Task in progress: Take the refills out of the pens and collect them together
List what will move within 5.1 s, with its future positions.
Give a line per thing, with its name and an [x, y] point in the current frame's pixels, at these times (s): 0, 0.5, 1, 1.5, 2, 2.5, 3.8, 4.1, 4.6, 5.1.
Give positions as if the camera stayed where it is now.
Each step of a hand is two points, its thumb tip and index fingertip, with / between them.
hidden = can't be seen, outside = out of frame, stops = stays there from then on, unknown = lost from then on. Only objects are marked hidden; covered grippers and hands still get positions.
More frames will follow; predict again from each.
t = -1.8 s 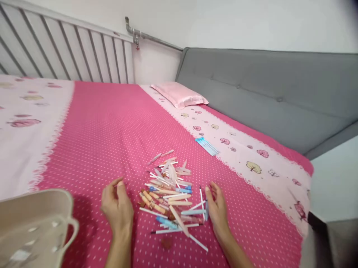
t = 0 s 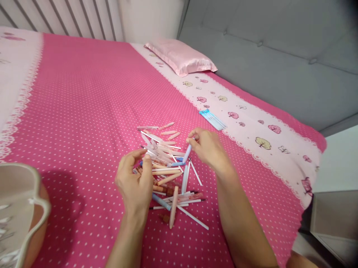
pale lavender pen grip section: [187, 153] [166, 155] [161, 151] [163, 151] [165, 151] [167, 153] [171, 155] [170, 158] [171, 157] [159, 152]
white pen refill: [196, 173] [196, 173] [197, 173] [199, 159] [194, 144] [199, 110] [183, 122] [176, 124] [177, 122] [157, 138]
left hand: [147, 156]/[146, 151] [168, 160]/[166, 150] [167, 157]/[161, 149] [166, 158]/[162, 150] [169, 158]/[165, 150] [171, 159]/[167, 151] [173, 163]/[172, 154] [170, 165]/[172, 156] [172, 164]/[173, 156] [160, 158]/[158, 150]
right hand: [189, 140]/[188, 139] [168, 147]/[168, 142] [194, 166]/[192, 158] [195, 152]/[189, 145] [191, 136]/[183, 131] [191, 119]/[189, 126] [180, 131]/[186, 103] [178, 134]/[182, 107] [179, 136]/[184, 106] [172, 141]/[161, 125]

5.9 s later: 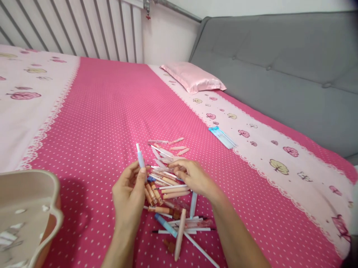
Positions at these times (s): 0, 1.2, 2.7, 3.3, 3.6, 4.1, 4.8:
pale lavender pen grip section: [142, 162] [150, 164] [182, 176] [183, 178] [182, 179] [183, 178] [182, 174]
white pen refill: [139, 150] [146, 151] [190, 164] [192, 166] hidden hidden hidden
blue pen barrel: hidden [187, 181] [208, 145] [204, 153] [202, 155] [196, 156] [189, 151]
left hand: [147, 167]/[144, 161] [154, 170]/[154, 164] [184, 182]/[181, 173] [185, 184]/[184, 175] [186, 184]/[184, 175] [186, 183]/[184, 175] [186, 180]/[183, 173]
right hand: [177, 171]/[168, 168] [197, 183]/[191, 180] [220, 136]/[216, 140] [213, 141]/[208, 140] [208, 143]/[204, 141] [200, 147]/[196, 141] [187, 161]/[184, 147]

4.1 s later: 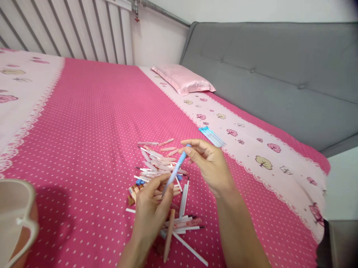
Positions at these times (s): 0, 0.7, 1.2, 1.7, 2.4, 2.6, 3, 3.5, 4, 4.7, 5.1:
pale lavender pen grip section: [171, 180] [169, 176] [172, 186] [172, 191] [170, 198] [172, 198] [175, 197] stops
blue pen barrel: [182, 157] [176, 153] [177, 153] [176, 155] [177, 158] [177, 158] [178, 157] [173, 157] stops
left hand: [173, 184]/[172, 176] [173, 181]/[171, 174] [171, 182]/[176, 177] [171, 184]/[180, 181] [171, 187]/[181, 190] [173, 187]/[181, 189] [179, 189]/[181, 185] [175, 186]/[180, 181] [175, 187]/[183, 183] stops
right hand: [185, 148]/[181, 143] [173, 162]/[171, 149] [176, 165]/[170, 153] [175, 169]/[170, 158] [175, 172]/[168, 158] [175, 172]/[169, 158] [173, 172]/[170, 158] [178, 165]/[171, 146] [174, 168]/[169, 153] [175, 168]/[168, 151] [172, 167]/[169, 155]

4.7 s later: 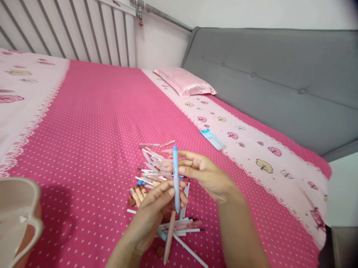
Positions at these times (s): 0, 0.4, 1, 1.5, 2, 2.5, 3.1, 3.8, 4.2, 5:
pale lavender pen grip section: [177, 195] [178, 196] [182, 197] [195, 209] [201, 213] [180, 184] [216, 209] [202, 246] [199, 239] [192, 232]
blue pen barrel: [176, 159] [176, 160] [175, 162] [188, 164] [187, 167] [173, 157] [211, 189] [202, 225] [200, 215] [190, 209]
left hand: [176, 188]/[184, 185] [176, 190]/[185, 186] [183, 191]/[182, 183] [192, 197]/[193, 191] unknown
right hand: [177, 169]/[170, 153] [174, 168]/[171, 157] [174, 174]/[169, 159] [195, 183]/[168, 167] [193, 191]/[171, 179] [172, 172]/[165, 159] [236, 206]/[224, 204] [233, 221]/[224, 212] [231, 221]/[224, 212] [184, 184]/[177, 177]

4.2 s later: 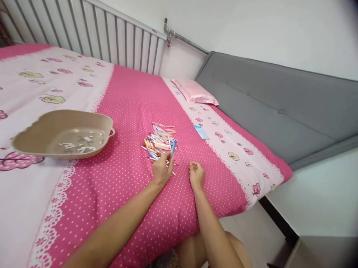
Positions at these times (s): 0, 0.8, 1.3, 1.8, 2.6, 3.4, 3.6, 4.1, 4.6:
pale lavender pen grip section: [171, 156] [169, 150] [170, 150] [171, 151] [174, 151] [174, 148] [182, 132] [182, 137] [200, 121]
blue pen barrel: [173, 147] [170, 143] [171, 143] [175, 145] [181, 146] [180, 143] [186, 123] [185, 130] [203, 112]
blue pen top with clip: hidden hidden [181, 134] [181, 136] [188, 139] [186, 138] [189, 117] [186, 125] [205, 107]
left hand: [172, 158]/[172, 154] [170, 155]/[168, 151] [171, 155]/[169, 152] [172, 156]/[172, 152] [174, 156]/[174, 152] [173, 154]/[174, 150] [181, 140]/[180, 137] [182, 143]/[180, 143] [182, 144]/[183, 140]
right hand: [191, 164]/[190, 164] [172, 146]/[169, 142] [181, 136]/[180, 134] [184, 137]/[184, 135] [191, 141]/[190, 138] [189, 138]/[188, 131] [188, 142]/[188, 135] [179, 145]/[180, 146] [199, 128]/[201, 129]

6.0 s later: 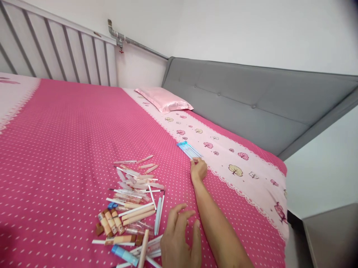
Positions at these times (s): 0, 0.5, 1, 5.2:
left hand: [192, 221]/[194, 214] [194, 223]/[197, 216] [196, 224]/[198, 216] [219, 253]/[221, 245]
right hand: [194, 161]/[193, 158] [193, 161]/[194, 158] [171, 164]/[171, 161] [157, 183]/[146, 171]

